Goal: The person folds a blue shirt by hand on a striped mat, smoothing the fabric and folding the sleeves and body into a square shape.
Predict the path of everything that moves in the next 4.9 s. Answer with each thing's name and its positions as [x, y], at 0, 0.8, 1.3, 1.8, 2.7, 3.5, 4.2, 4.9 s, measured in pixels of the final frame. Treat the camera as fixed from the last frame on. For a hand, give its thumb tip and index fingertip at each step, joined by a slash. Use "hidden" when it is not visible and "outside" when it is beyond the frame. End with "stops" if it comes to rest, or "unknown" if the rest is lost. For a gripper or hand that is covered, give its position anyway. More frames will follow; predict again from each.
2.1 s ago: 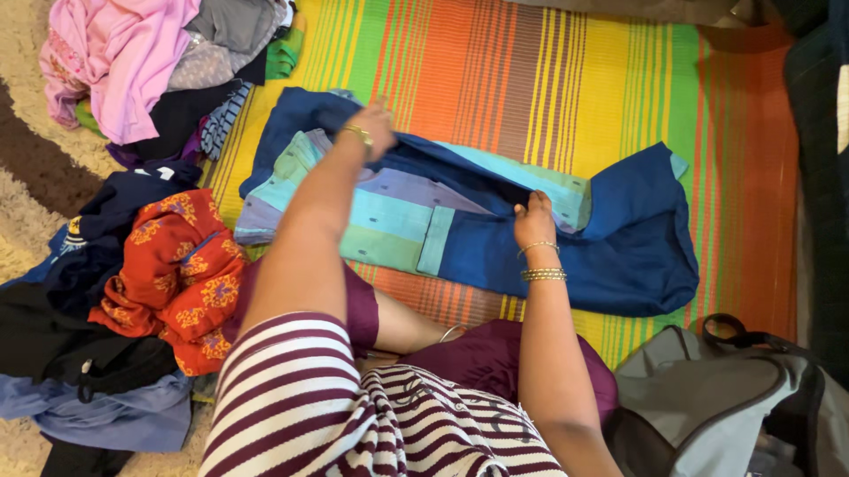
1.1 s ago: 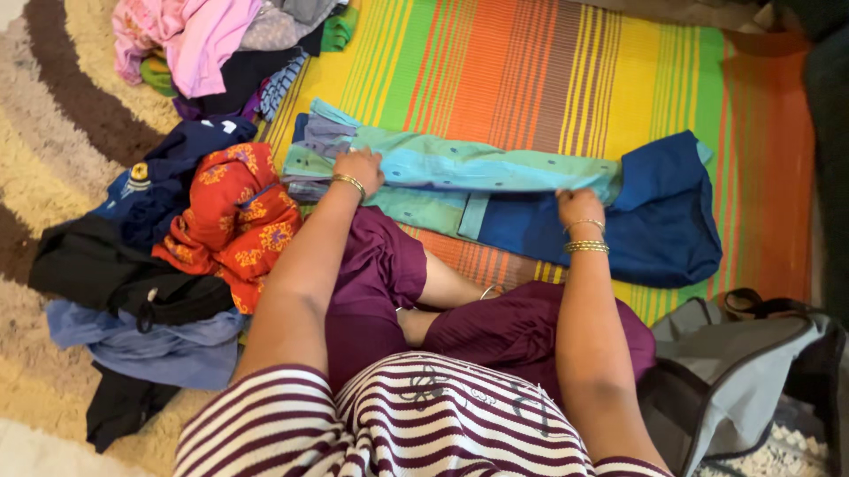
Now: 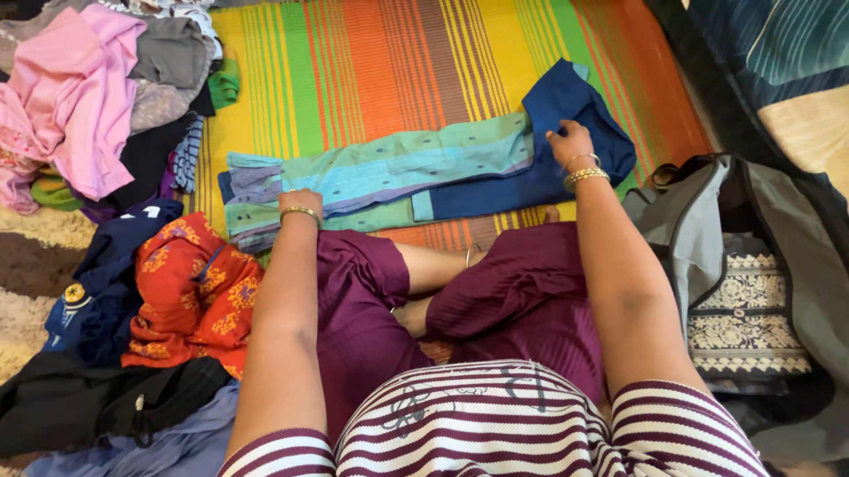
right hand: [545, 131]/[562, 119] [567, 114]/[596, 119] [635, 110]/[629, 114] [648, 130]/[677, 137] [549, 147]/[544, 148] [573, 133]/[589, 136] [448, 207]/[455, 196] [459, 170]/[454, 165]

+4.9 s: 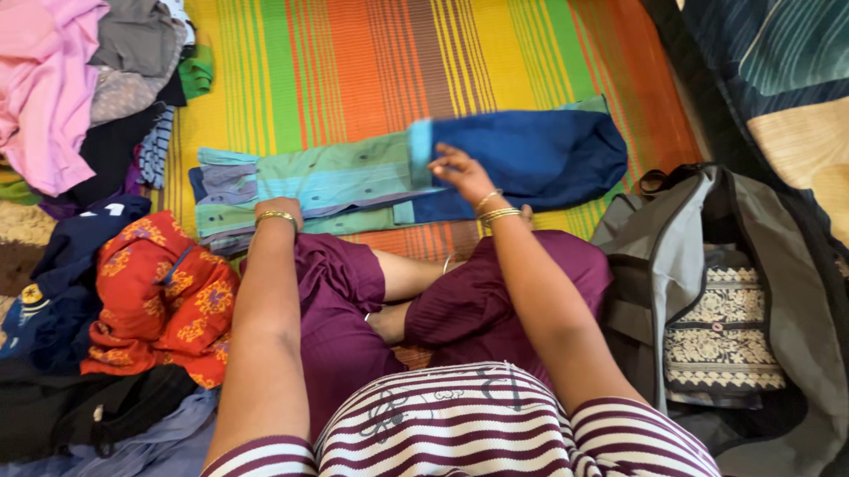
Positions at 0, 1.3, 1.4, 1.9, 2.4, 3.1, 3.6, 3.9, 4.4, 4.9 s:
blue and teal shirt: [411, 175] [413, 175] [417, 174] [406, 178] [413, 180] [410, 187] [409, 185] [415, 185] [441, 170] [434, 165]
left hand: [294, 219]/[293, 212] [291, 210]/[292, 203] [324, 188]/[326, 176] [463, 184]/[446, 153] [469, 192]/[446, 156] [464, 201]/[424, 149] [465, 200]/[422, 147] [455, 195]/[425, 151] [340, 188]/[301, 166] [289, 184]/[248, 194]
right hand: [442, 171]/[438, 166] [434, 188]/[432, 181] [436, 178]/[434, 173] [478, 159]/[465, 165] [600, 142]/[583, 139] [541, 122]/[526, 119] [595, 107]/[584, 105] [465, 146]/[458, 156] [478, 175]/[475, 177] [454, 210]/[471, 186]

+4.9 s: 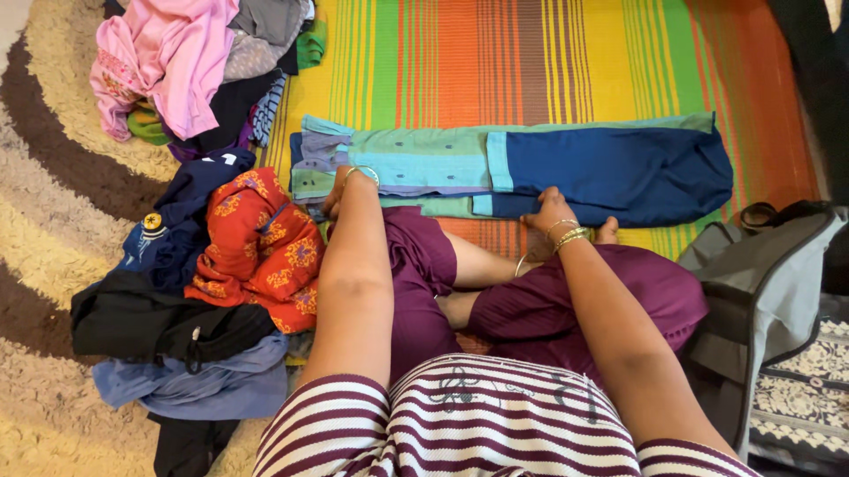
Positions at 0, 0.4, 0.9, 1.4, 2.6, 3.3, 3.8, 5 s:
blue and teal shirt: [511, 170] [509, 171] [545, 166] [561, 174] stops
left hand: [368, 167]/[329, 171] [352, 158]/[328, 162] [436, 166]/[427, 138] [465, 169]/[463, 158] [469, 188]/[468, 181] [460, 188]/[460, 163] [464, 174]/[458, 164] [470, 173]/[465, 168]
right hand: [523, 219]/[544, 197] [518, 219]/[540, 193] [521, 180]/[525, 183] [513, 178]/[522, 182] [504, 167]/[515, 161] [480, 191]/[492, 168] [514, 164]/[516, 159] [506, 175]/[502, 163]

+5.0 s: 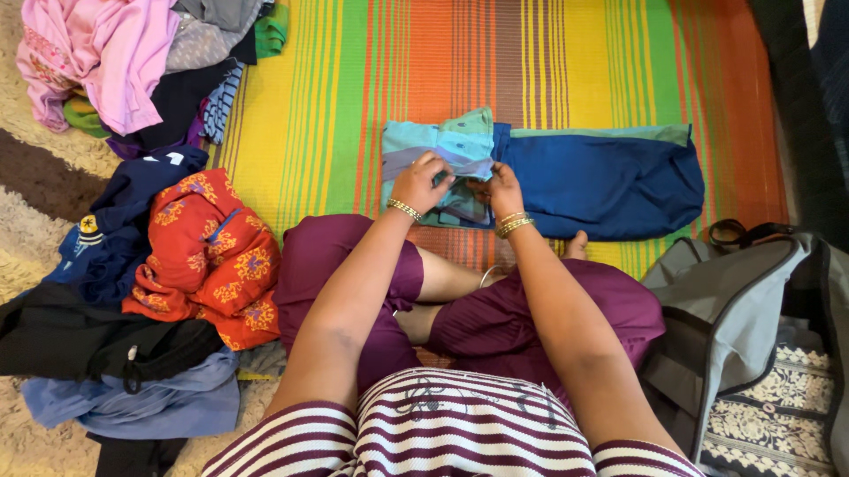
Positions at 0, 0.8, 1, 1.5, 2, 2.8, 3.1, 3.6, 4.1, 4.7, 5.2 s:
blue and teal shirt: [541, 176] [540, 175] [539, 175] [539, 176] [538, 177] [540, 176] [540, 179] [529, 180] [524, 186] [528, 184] [537, 185]
left hand: [451, 177]/[446, 173] [451, 210]/[454, 197] [455, 195]/[453, 189] [404, 162]/[369, 162] [408, 168]/[373, 160] [408, 173]/[372, 168] [408, 174]/[371, 169] [399, 162]/[383, 152] [483, 174]/[468, 148] [454, 183]/[429, 162] [465, 229]/[487, 182]
right hand: [488, 178]/[485, 165] [474, 201]/[502, 163] [474, 202]/[509, 163] [473, 201]/[511, 167] [475, 198]/[500, 185] [467, 183]/[480, 151] [451, 222]/[462, 180] [444, 219]/[453, 180] [468, 193]/[464, 189] [494, 190]/[498, 184] [532, 181]/[533, 180]

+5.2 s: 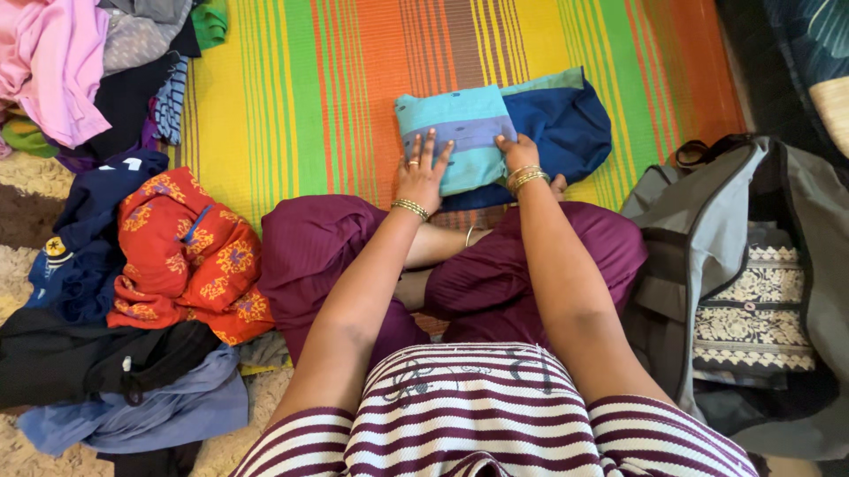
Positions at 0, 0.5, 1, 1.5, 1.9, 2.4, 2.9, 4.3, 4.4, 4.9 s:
blue and teal shirt: [501, 139] [503, 141] [499, 139] [495, 141] [496, 142] [494, 147] [496, 150] [486, 133] [485, 136] [390, 141]
left hand: [438, 194]/[452, 142] [428, 171]/[444, 141] [436, 189]/[473, 165] [444, 213]/[467, 167] [451, 186]/[454, 153] [425, 116]/[410, 89] [416, 114]/[411, 112] [426, 156]/[392, 143] [422, 155]/[396, 138] [321, 134]/[288, 108]
right hand: [497, 137]/[498, 137] [492, 154]/[504, 153] [491, 146]/[501, 145] [493, 136]/[507, 126] [442, 143]/[448, 121] [442, 143]/[456, 115] [444, 137]/[460, 111] [452, 148]/[468, 127] [452, 149]/[460, 133] [479, 135]/[445, 144]

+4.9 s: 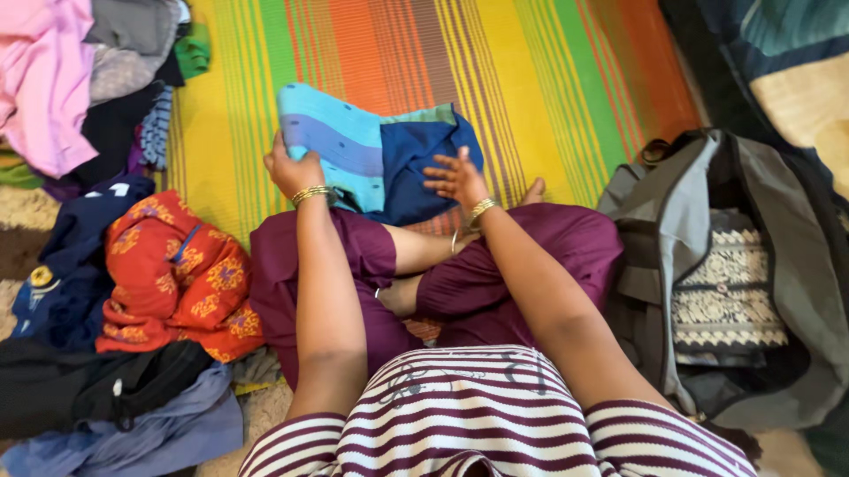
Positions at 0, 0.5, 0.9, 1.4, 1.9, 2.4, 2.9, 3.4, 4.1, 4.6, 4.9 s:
blue and teal shirt: [381, 156] [408, 151] [420, 147] [422, 144] [432, 98] [432, 151] [430, 155] stops
left hand: [313, 154]/[280, 131] [410, 164]/[397, 131] [428, 180]/[416, 152] [434, 198]/[421, 157] [369, 165]/[331, 150] [381, 157]/[362, 147] [388, 163]/[376, 158] [382, 180]/[371, 164] [369, 177]/[341, 162] [441, 194]/[427, 163] [430, 200]/[425, 163]
right hand: [466, 147]/[434, 157] [465, 138]/[445, 145] [462, 152]/[473, 132] [458, 145]/[455, 152] [446, 156]/[438, 131] [491, 148]/[490, 144] [465, 146]/[477, 157] [469, 162]/[463, 167] [479, 161]/[489, 158] [472, 154]/[478, 146] [463, 162]/[465, 154]

